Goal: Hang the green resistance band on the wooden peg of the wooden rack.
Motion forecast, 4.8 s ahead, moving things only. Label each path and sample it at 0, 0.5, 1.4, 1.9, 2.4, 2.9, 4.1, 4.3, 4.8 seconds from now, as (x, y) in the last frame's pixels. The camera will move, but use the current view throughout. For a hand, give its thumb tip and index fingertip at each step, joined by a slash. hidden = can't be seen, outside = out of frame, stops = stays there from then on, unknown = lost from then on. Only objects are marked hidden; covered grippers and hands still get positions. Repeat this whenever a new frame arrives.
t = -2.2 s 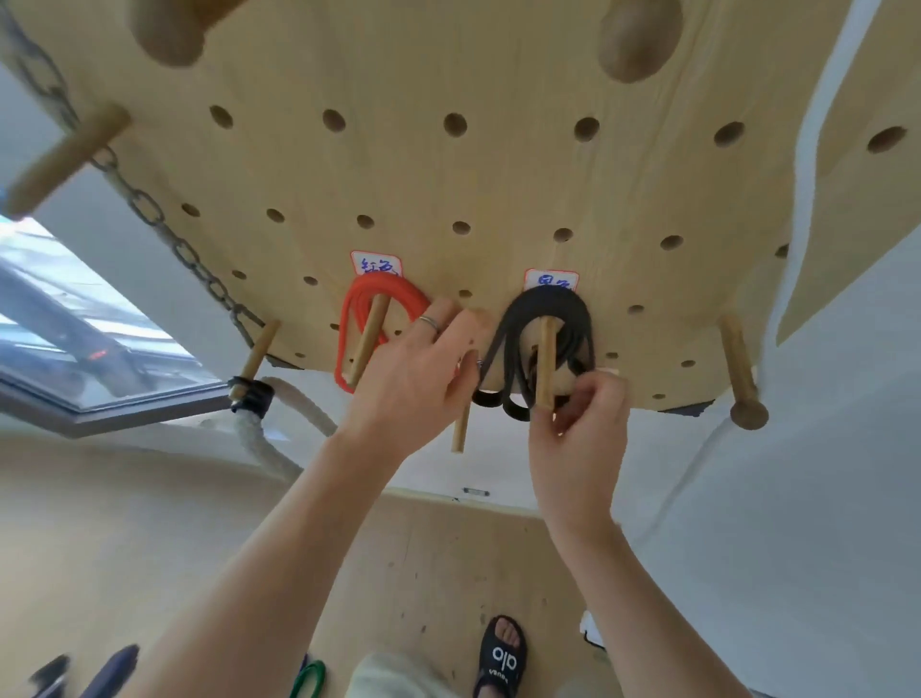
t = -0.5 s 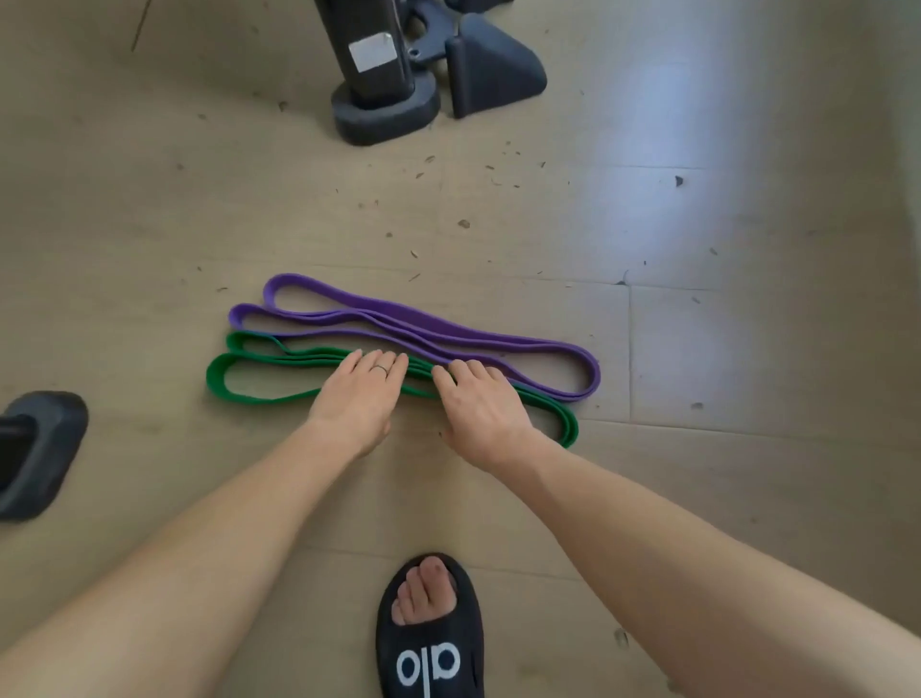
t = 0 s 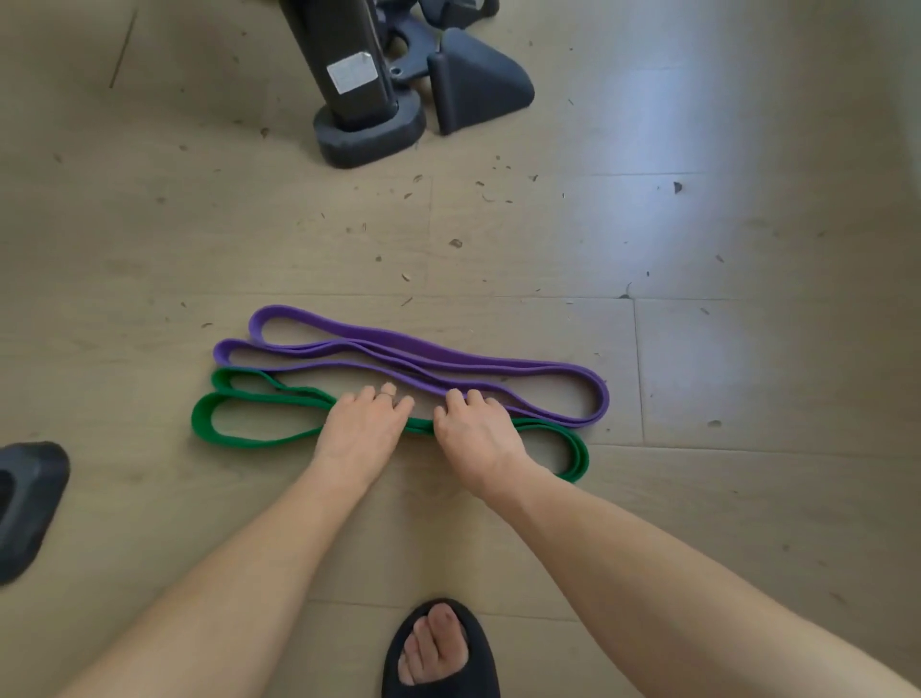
green resistance band: (396, 422) (593, 501) hidden hidden hidden hidden hidden hidden hidden
left hand: (375, 434)/(386, 420) (532, 536)/(511, 433) unknown
right hand: (462, 430)/(450, 411) (727, 558)/(803, 473) unknown

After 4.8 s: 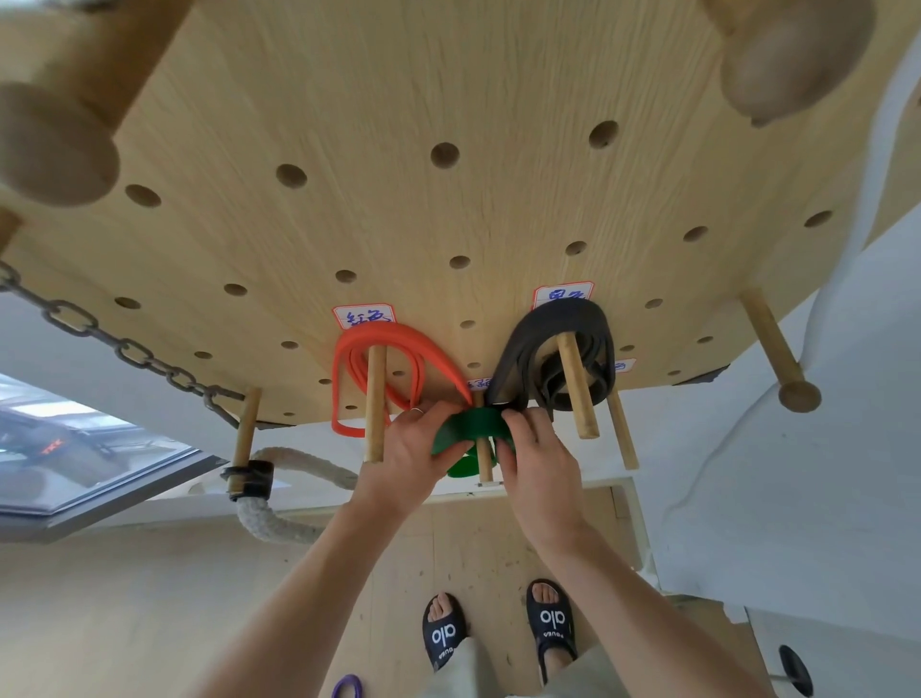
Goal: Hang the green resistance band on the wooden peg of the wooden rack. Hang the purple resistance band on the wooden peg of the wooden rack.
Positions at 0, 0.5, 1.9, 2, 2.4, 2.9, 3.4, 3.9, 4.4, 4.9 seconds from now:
left hand: (465, 442)/(459, 412) (467, 435)/(462, 405) (468, 430)/(458, 418) (469, 431)/(458, 418) (445, 457)/(449, 429) (416, 516)/(419, 485) (426, 506)/(422, 458) (416, 525)/(415, 470) outside outside
right hand: (502, 442)/(506, 419) (500, 439)/(504, 415) (495, 430)/(494, 413) (496, 429)/(493, 413) (512, 442)/(504, 415) (522, 506)/(520, 490) (528, 480)/(527, 454) (511, 494)/(524, 456) outside/(296, 679) outside

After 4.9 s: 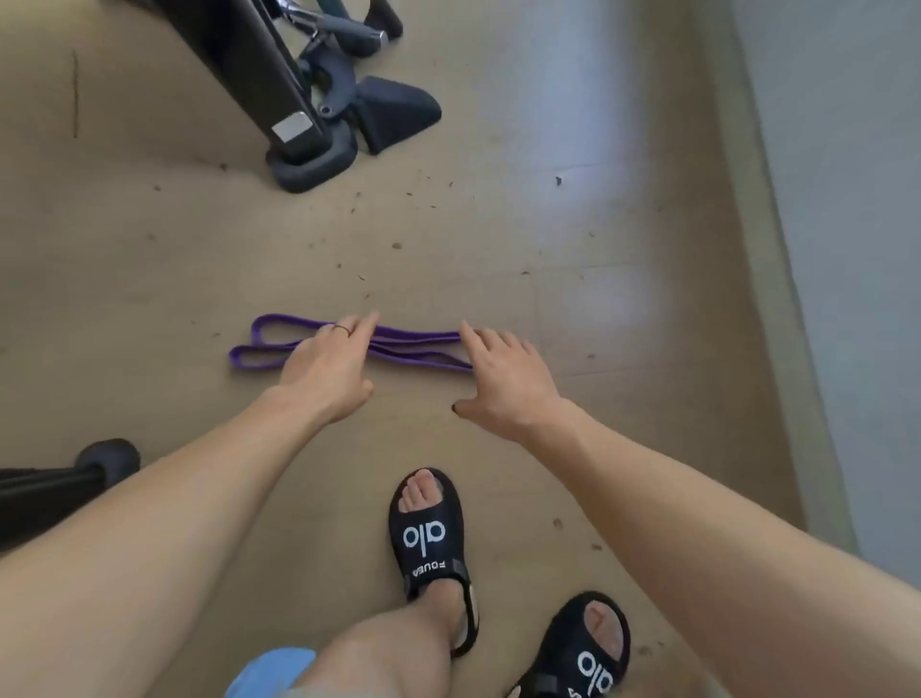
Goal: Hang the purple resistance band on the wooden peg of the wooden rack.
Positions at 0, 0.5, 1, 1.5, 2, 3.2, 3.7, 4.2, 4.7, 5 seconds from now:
purple resistance band: (386, 345) (411, 356) (496, 339) hidden hidden hidden hidden hidden hidden hidden
left hand: (366, 380)/(370, 312) (390, 350)/(399, 340) (458, 368)/(475, 341) unknown
right hand: (454, 400)/(465, 318) (440, 352)/(435, 346) (566, 336)/(571, 330) unknown

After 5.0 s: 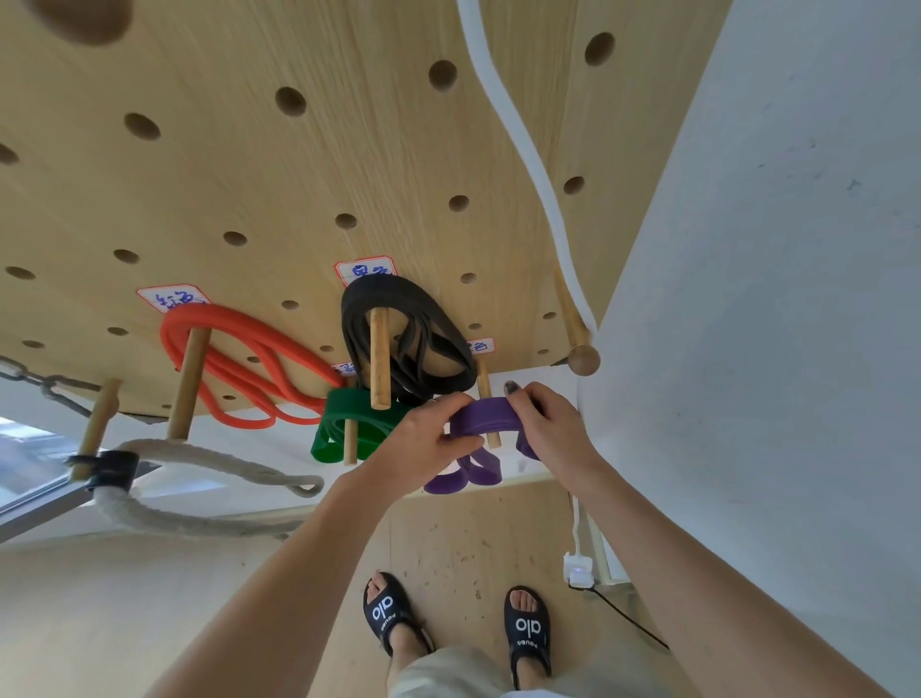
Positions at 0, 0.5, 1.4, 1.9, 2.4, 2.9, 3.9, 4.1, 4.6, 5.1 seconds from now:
purple resistance band: (485, 425) (486, 399) (485, 397) (498, 399) (490, 402) (484, 403) (493, 404) stops
left hand: (477, 440)/(481, 416) (475, 409)/(470, 387) (471, 407)/(460, 379) (460, 405)/(454, 388) (457, 423)/(443, 405) (428, 452)/(418, 438) (452, 435)/(433, 424) (440, 440)/(435, 425) (457, 433)/(430, 430) (419, 439)/(427, 429)
right hand: (509, 389)/(507, 407) (518, 363)/(513, 384) (531, 370)/(529, 367) (490, 421)/(485, 431) (491, 419)/(485, 431) (447, 481)/(449, 463) (461, 461)/(453, 433) stops

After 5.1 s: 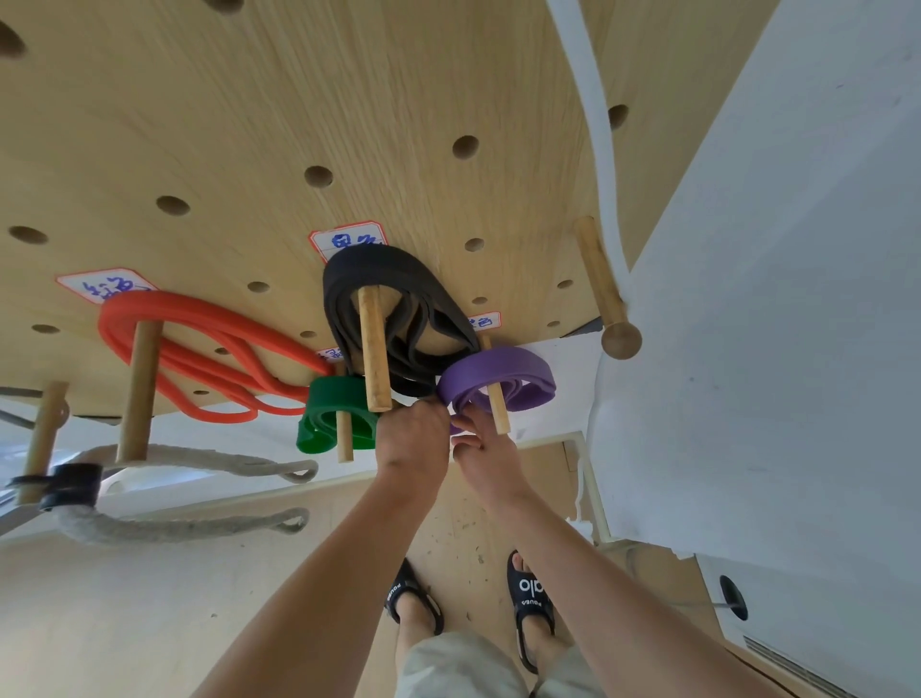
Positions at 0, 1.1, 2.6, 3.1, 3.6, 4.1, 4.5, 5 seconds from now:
left hand: (418, 423)/(426, 411) (465, 390)/(443, 388) (463, 396)/(501, 343) (469, 395)/(504, 342) (463, 397)/(500, 348) (451, 404)/(490, 356) (458, 398)/(492, 347) (446, 417)/(471, 362)
right hand: (467, 450)/(451, 413) (497, 447)/(482, 417) (551, 416)/(550, 360) (552, 410)/(546, 389) (558, 414)/(552, 393) (518, 404)/(543, 371) (497, 396)/(513, 350) (497, 385)/(497, 338)

